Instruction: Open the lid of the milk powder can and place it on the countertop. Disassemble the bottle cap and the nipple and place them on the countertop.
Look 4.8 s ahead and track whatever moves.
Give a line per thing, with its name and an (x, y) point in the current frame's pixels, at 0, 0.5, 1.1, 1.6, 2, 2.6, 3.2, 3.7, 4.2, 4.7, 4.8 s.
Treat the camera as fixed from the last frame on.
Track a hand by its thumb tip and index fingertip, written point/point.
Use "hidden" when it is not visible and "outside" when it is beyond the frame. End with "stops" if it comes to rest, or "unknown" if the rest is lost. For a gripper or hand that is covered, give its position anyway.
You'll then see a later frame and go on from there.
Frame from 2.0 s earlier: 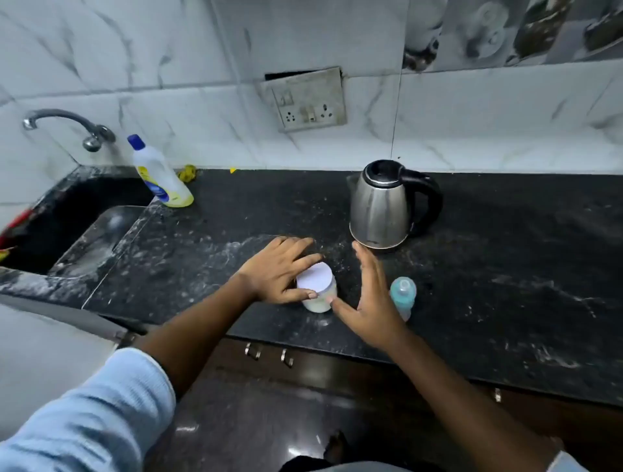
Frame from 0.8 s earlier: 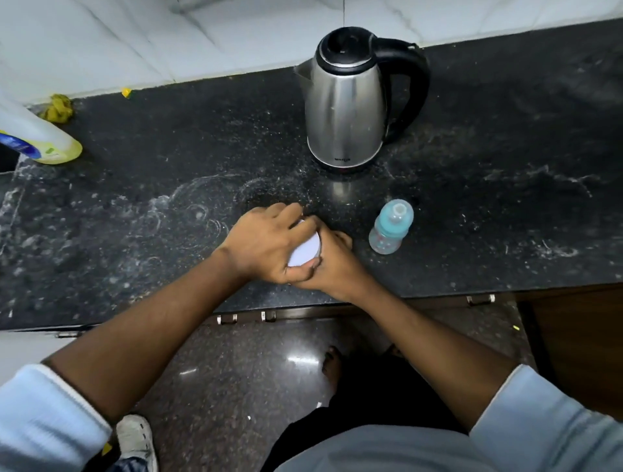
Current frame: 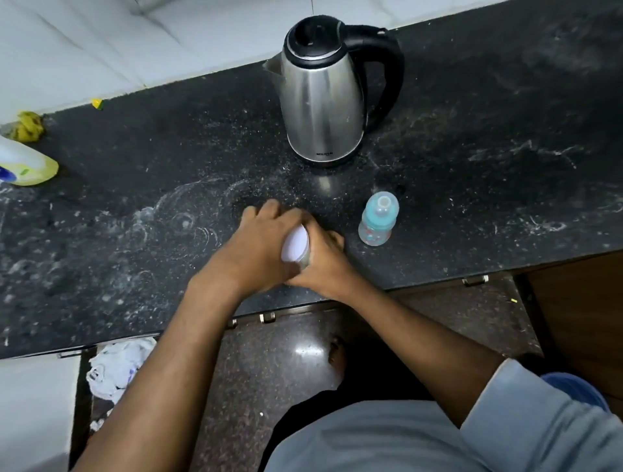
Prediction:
lavender jar lid: (292, 242) (274, 213) (225, 256) (227, 261) stops
clear milk powder jar: (300, 257) (295, 253) (285, 246) stops
clear baby bottle: (375, 231) (375, 231) (375, 231) (375, 231) (373, 233) (371, 232) (372, 229) (371, 230) (418, 240) (403, 221) (413, 220)
clear bottle cap: (383, 204) (383, 204) (383, 204) (383, 204) (379, 201) (407, 183) (434, 165) (433, 192) stops
nipple with teal ring: (381, 213) (381, 213) (381, 213) (381, 213) (374, 217) (377, 218) (376, 213) (376, 213) (377, 178) (371, 182) (393, 179)
left hand: (302, 269)/(306, 218) (303, 215)/(256, 210) (249, 261)/(214, 261) (246, 257)/(199, 207) (404, 233)/(349, 199) (394, 236)/(380, 219) (396, 234)/(376, 211) (400, 234)/(378, 213) (438, 172)/(406, 137) (421, 145)/(367, 148) (446, 155)/(393, 141)
right hand: (277, 276)/(295, 216) (271, 281)/(291, 218) (273, 283)/(289, 218) (296, 245)/(302, 191) (370, 199)/(390, 191) (397, 237)/(364, 212) (437, 184)/(455, 177) (433, 195)/(432, 179) (437, 227)/(386, 262) (392, 249)/(392, 219) (396, 243)/(403, 216)

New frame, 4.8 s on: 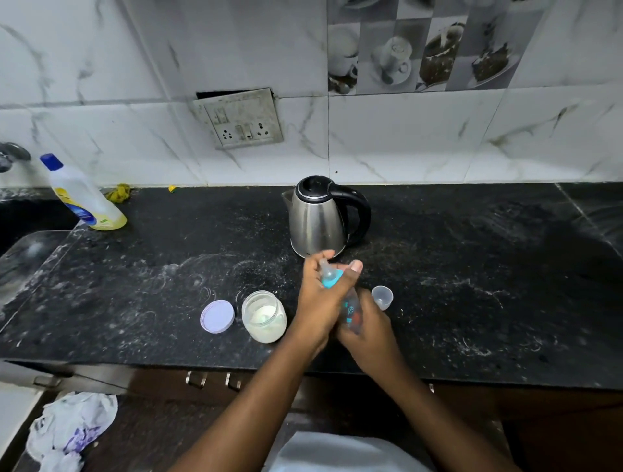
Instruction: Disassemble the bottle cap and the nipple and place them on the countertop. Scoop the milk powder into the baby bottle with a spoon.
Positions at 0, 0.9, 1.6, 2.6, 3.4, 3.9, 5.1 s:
clear baby bottle: (349, 309) (341, 315) hidden (328, 310) stops
nipple with teal ring: (330, 275) (310, 271) (346, 299) (407, 314) (387, 328) stops
left hand: (361, 267)/(337, 254) (315, 260)/(311, 259) (348, 275)/(349, 287) (336, 283)/(332, 276) (279, 333)/(239, 278) (280, 335)/(248, 298) (289, 334)/(249, 304)
right hand: (333, 323)/(341, 304) (331, 330)/(340, 306) (362, 306)/(366, 280) (404, 329)/(409, 302) (363, 303)/(376, 269) (273, 310)/(267, 309) (271, 315)/(269, 317)

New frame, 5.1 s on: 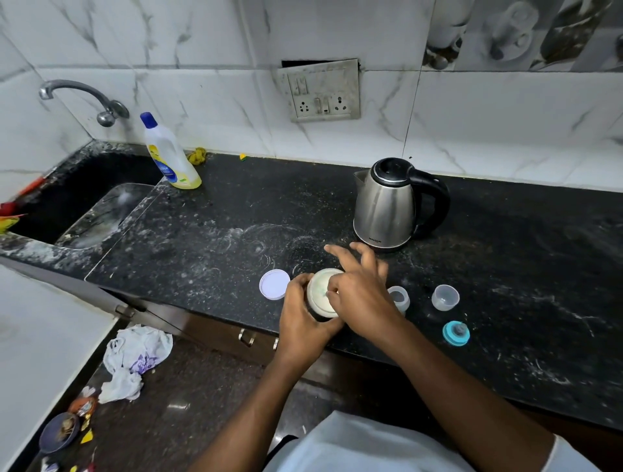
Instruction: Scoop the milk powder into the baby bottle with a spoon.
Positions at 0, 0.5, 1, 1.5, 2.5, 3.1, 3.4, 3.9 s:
mint green measuring spoon: (327, 294) (327, 282) (322, 300) (321, 302) (335, 279) (326, 286) (329, 286) (335, 286)
right hand: (332, 293)/(330, 295) (337, 294)/(340, 298) (329, 298)/(332, 302) (326, 297)/(329, 301) (348, 273)/(348, 278) (333, 283)/(335, 288) (325, 291)/(328, 297) (346, 278)/(346, 280)

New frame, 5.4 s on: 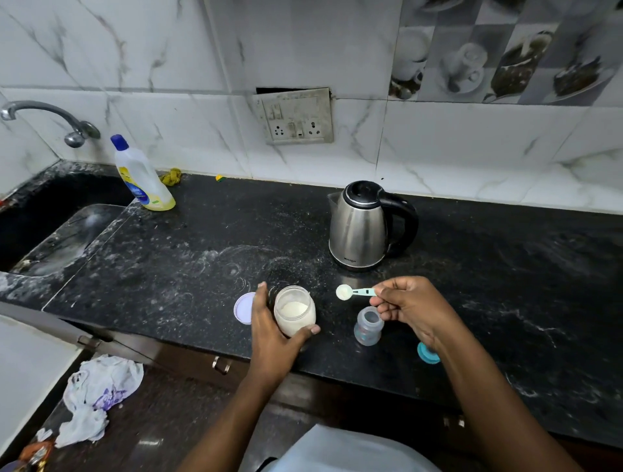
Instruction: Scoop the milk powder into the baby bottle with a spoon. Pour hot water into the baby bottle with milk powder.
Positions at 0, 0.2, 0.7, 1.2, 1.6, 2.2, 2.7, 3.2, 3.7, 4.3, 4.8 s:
clear baby bottle: (368, 326) (368, 326) (372, 324) (386, 296) (387, 300) (389, 302) (388, 302) (385, 307) (373, 323) (373, 325) (370, 330)
mint green measuring spoon: (354, 292) (376, 294) (399, 304) (409, 279) (409, 288) (412, 290) (410, 294) (409, 293) (440, 278) (370, 285) (297, 308)
left hand: (316, 323)/(263, 281) (342, 328)/(310, 293) (384, 341)/(375, 310) (399, 313)/(385, 280) (401, 317)/(388, 282) (404, 318)/(391, 283) (402, 318)/(391, 283) (399, 323)/(388, 288) (386, 340)/(374, 317) (385, 339)/(355, 293) (360, 356)/(330, 314)
right hand: (378, 291)/(373, 295) (401, 294)/(396, 298) (424, 307)/(418, 317) (441, 285)/(436, 289) (439, 297)/(434, 299) (442, 306)/(437, 302) (437, 310)/(432, 308) (434, 311)/(429, 314) (470, 304)/(466, 302) (400, 294)/(394, 294) (313, 260)/(314, 259)

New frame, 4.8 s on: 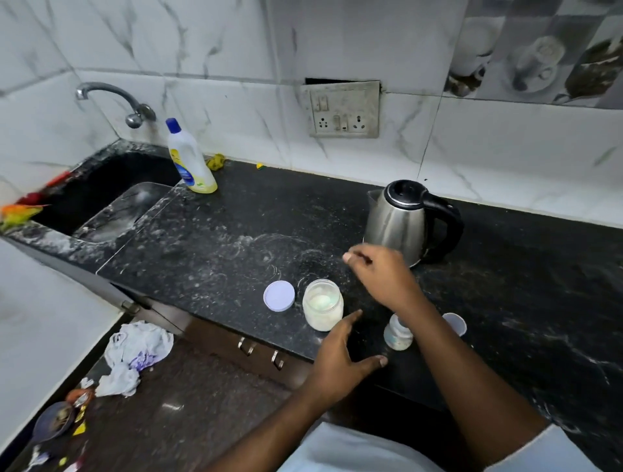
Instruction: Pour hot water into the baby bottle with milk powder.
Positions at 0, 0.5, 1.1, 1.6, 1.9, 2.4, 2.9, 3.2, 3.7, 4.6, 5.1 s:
clear baby bottle: (398, 334) (402, 327) (391, 301) (417, 249) (438, 254) (447, 254) (443, 254) (443, 256) stops
steel electric kettle: (398, 224) (399, 227) (411, 228) (515, 228) (553, 247) (563, 257) (554, 256) (557, 255) (557, 264) stops
left hand: (385, 359)/(358, 312) (423, 349)/(401, 303) (408, 318)/(389, 293) (430, 267)/(418, 237) (454, 269)/(441, 239) (463, 272)/(448, 241) (459, 271)/(444, 242) (458, 273)/(443, 243) (457, 278)/(442, 248) stops
right hand: (347, 256)/(348, 255) (457, 184)/(451, 213) (464, 201)/(461, 220) outside outside outside outside outside outside outside outside

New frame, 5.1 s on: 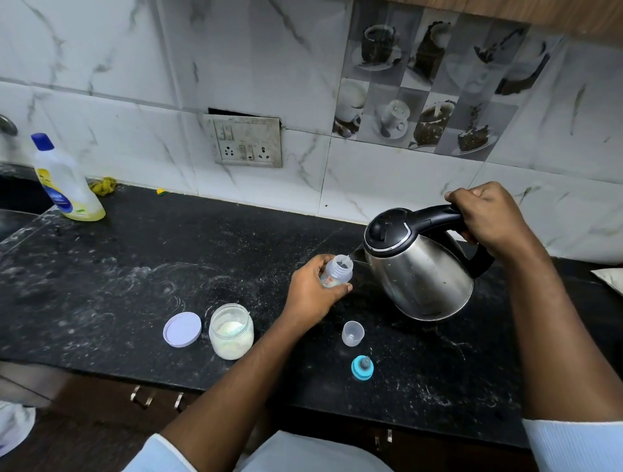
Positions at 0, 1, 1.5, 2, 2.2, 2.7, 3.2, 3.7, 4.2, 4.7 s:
clear baby bottle: (337, 272) (337, 273) (338, 276) (336, 279) (335, 280) (334, 280) (333, 279) (333, 278) (329, 279) (322, 291)
steel electric kettle: (417, 266) (416, 268) (416, 273) (413, 277) (413, 279) (411, 279) (409, 279) (409, 277) (406, 278) (375, 268)
left hand: (350, 288)/(337, 262) (350, 288)/(338, 264) (351, 292)/(339, 266) (348, 295)/(338, 270) (347, 296)/(336, 272) (346, 297)/(334, 273) (346, 296)/(334, 272) (345, 294)/(334, 270) (341, 295)/(333, 268) (333, 308)/(322, 277)
right hand: (449, 194)/(465, 225) (449, 200)/(465, 228) (446, 205)/(463, 235) (441, 210)/(459, 238) (440, 212)/(461, 239) (439, 213)/(459, 240) (438, 213)/(460, 238) (438, 213)/(458, 239) (436, 212)/(454, 240) (428, 225)/(431, 241)

